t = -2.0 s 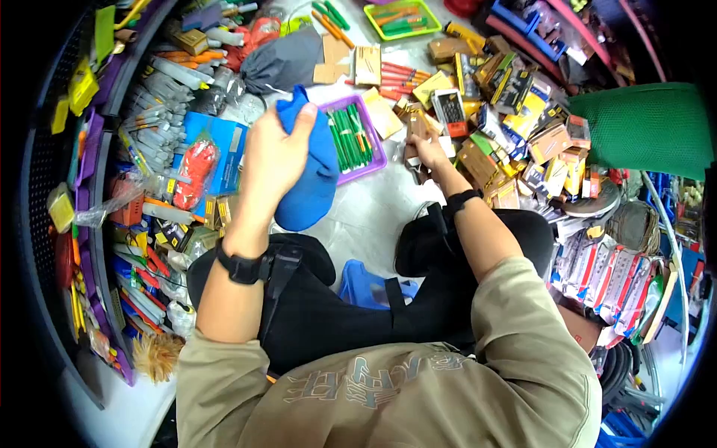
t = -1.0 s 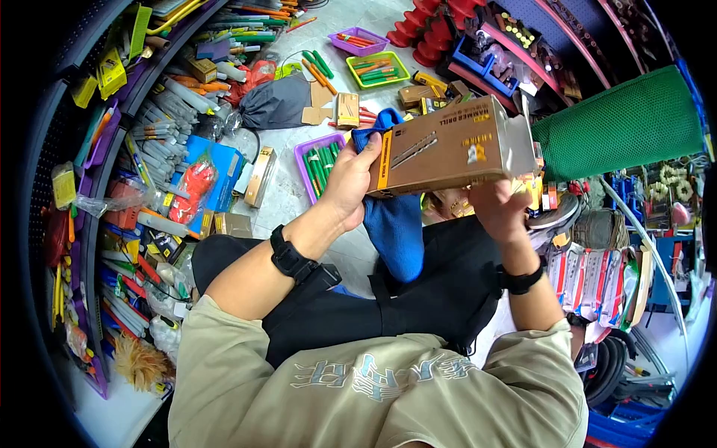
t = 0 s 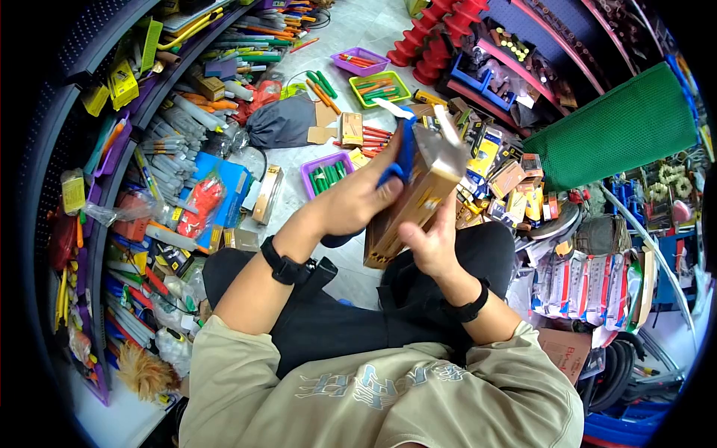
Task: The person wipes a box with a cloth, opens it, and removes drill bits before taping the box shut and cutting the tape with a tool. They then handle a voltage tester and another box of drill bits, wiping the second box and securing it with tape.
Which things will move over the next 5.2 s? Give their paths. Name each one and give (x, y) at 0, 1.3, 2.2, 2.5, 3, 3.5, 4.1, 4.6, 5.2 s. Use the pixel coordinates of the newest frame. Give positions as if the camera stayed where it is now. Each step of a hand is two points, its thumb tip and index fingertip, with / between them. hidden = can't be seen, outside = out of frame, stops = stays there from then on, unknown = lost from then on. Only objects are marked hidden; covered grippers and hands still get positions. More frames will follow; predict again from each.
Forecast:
brown hammer drill bit box: (417, 196) (420, 172) (438, 141) (368, 158) (345, 170) (379, 158) (340, 166) (388, 241) (426, 227)
blue cloth: (400, 157) (373, 152) (380, 186) (327, 194) (403, 205) (440, 186) (408, 181) (386, 166) (500, 178)
left hand: (398, 178)/(406, 135) (378, 159)/(381, 113) (430, 233)/(395, 143) (333, 149)/(379, 142) (262, 162)/(335, 137) (352, 134)/(347, 116) (328, 151)/(354, 134) (397, 256)/(416, 187) (406, 234)/(428, 180)
right hand: (397, 226)/(428, 166) (454, 176)/(433, 151) (491, 218)/(447, 147) (356, 267)/(381, 174) (371, 236)/(379, 181) (481, 182)/(446, 148) (444, 195)/(411, 183) (437, 176)/(410, 168) (548, 164)/(539, 139)

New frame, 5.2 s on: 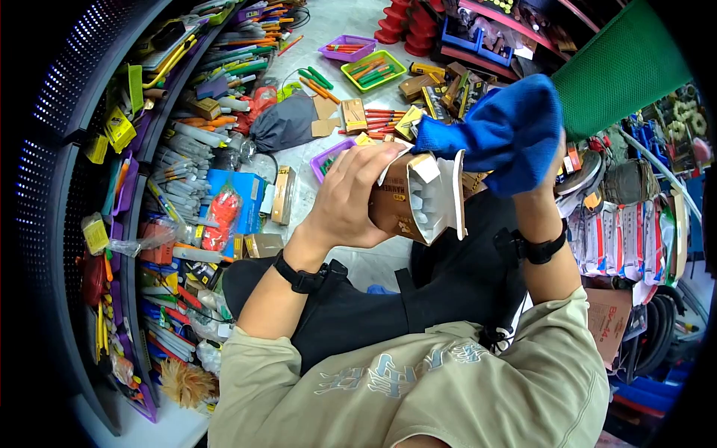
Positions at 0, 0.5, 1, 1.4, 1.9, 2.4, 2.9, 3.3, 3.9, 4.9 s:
brown hammer drill bit box: (412, 197) (407, 180) (344, 143) (338, 139) (344, 133) (351, 129) (393, 135) (465, 133) (472, 198) (380, 161)
blue cloth: (506, 134) (533, 79) (447, 143) stops
left hand: (399, 209)/(396, 147) (408, 215)/(389, 135) (379, 181)/(320, 116) (363, 146)/(321, 107) (363, 139)/(325, 105) (374, 141)/(334, 102) (419, 158)/(377, 104) (483, 153)/(462, 105) (499, 265)/(463, 134) (372, 150)/(343, 113)
right hand: (543, 106)/(526, 80) (546, 69)/(548, 66) (523, 218)/(522, 223) (485, 334)/(481, 335) (490, 332)/(486, 333) (495, 335)/(490, 335) (499, 340)/(494, 339) (493, 343)/(488, 343) (620, 220)/(613, 156) (394, 146)/(398, 114)

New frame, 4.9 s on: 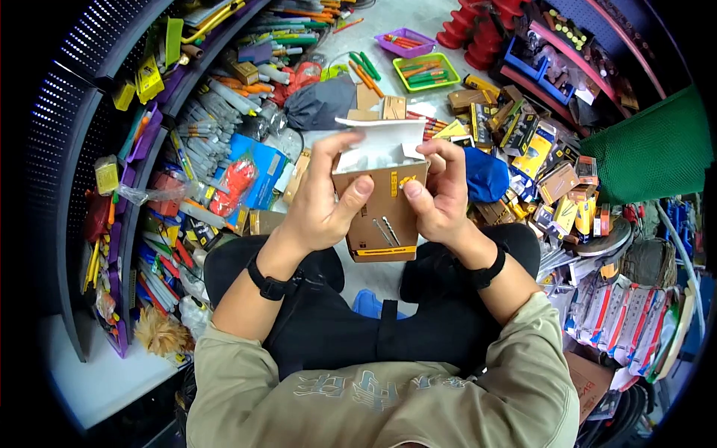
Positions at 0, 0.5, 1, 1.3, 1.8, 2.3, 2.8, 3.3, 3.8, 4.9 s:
brown hammer drill bit box: (381, 196) (381, 197) (394, 197) (400, 190) (401, 192) (393, 196) (395, 198) (387, 191) (385, 194) (388, 160)
left hand: (373, 183)/(353, 130) (345, 148)/(361, 134) (368, 206)/(366, 184) (386, 207)/(381, 182) (395, 182)/(401, 161) (402, 195)/(394, 165) (395, 190)/(391, 162) (396, 185)/(375, 160) (394, 181)/(388, 155) (380, 194)/(369, 124)
right hand: (404, 182)/(419, 144) (405, 175)/(432, 117) (417, 222)/(418, 174) (429, 203)/(425, 167) (426, 176)/(418, 146) (405, 185)/(408, 160) (393, 177)/(402, 156) (407, 177)/(404, 153) (395, 176)/(396, 158) (415, 148)/(406, 135)

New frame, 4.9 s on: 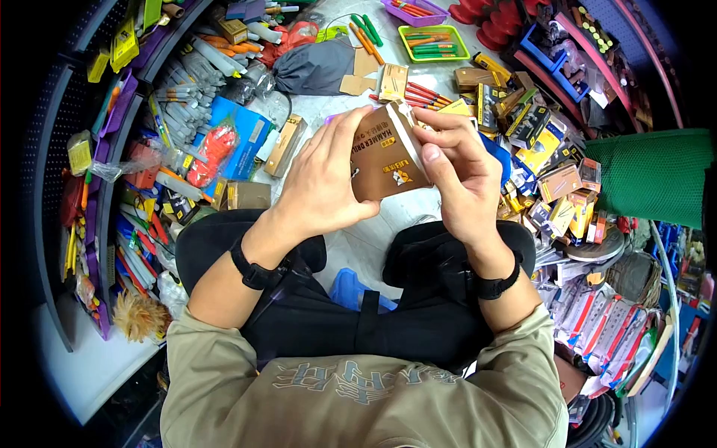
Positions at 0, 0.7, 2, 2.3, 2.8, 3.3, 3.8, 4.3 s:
brown hammer drill bit box: (388, 155) (399, 184) (395, 148) (394, 138) (350, 146) (384, 183) (373, 172) (367, 168)
left hand: (373, 190)/(368, 105) (382, 222)/(398, 127) (371, 182)/(380, 100) (387, 183)/(353, 79) (399, 223)/(304, 69) (413, 238)/(350, 108) (418, 217)/(308, 98) (402, 200)/(334, 104)
right hand: (426, 146)/(415, 128) (439, 170)/(429, 141) (391, 162)/(419, 108) (440, 118)/(443, 94) (417, 125)/(384, 109) (391, 132)/(355, 131) (364, 150)/(336, 148) (365, 125)/(344, 142)

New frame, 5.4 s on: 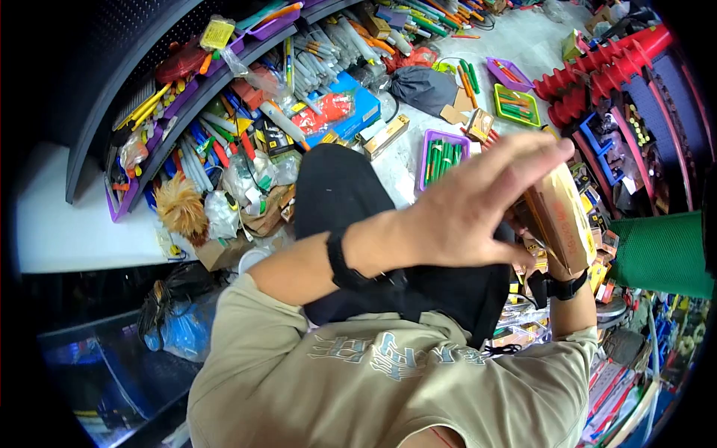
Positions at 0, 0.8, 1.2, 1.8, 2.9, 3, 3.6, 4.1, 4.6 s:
brown hammer drill bit box: (555, 213) (363, 176) (270, 154) (267, 153) (296, 156) (307, 147) (414, 206) (396, 258) (385, 299)
left hand: (523, 263)/(558, 142) (358, 147)/(361, 128) (263, 138)/(255, 135) (262, 135)/(255, 134) (317, 139)/(294, 121) (310, 113)/(313, 114) (409, 216)/(399, 186) (385, 335)/(366, 267) (237, 419)/(234, 409)
right hand: (542, 187)/(513, 183) (410, 97)/(410, 92) (410, 132)/(403, 111) (395, 121)/(388, 111) (389, 130)/(382, 107) (390, 124)/(390, 103) (428, 207)/(414, 169) (422, 285)/(411, 257) (416, 263)/(388, 266)

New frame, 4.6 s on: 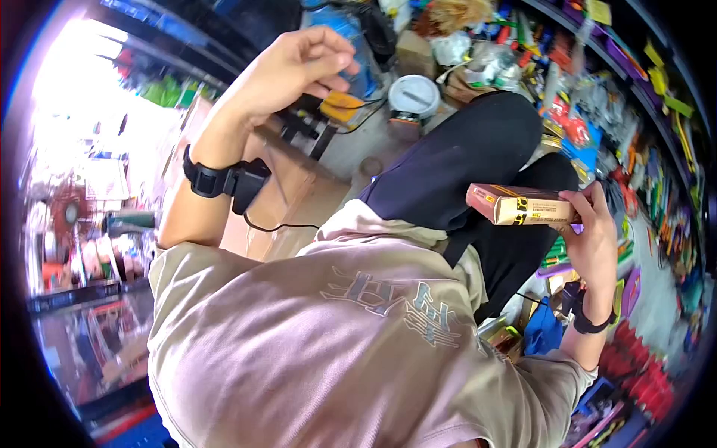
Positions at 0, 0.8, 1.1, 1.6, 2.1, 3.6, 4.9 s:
brown hammer drill bit box: (521, 206) (515, 229) (523, 240) (566, 239) (543, 214) (489, 266) (571, 232)
roll of clear yellowish tape: (371, 167) (369, 154) (369, 153) (373, 150) (411, 117) (492, 148) (515, 217)
left hand: (347, 55)/(350, 55) (391, 133)/(385, 129) (386, 167)/(372, 147) (385, 163)/(374, 144) (415, 109)/(416, 112) (503, 94)/(525, 142) (565, 194)/(555, 212)
right hand: (565, 221)/(565, 194) (549, 241)/(552, 209) (563, 248)/(564, 219) (600, 263)/(606, 231) (575, 234)/(585, 209) (483, 268)/(505, 245) (568, 261)/(590, 235)

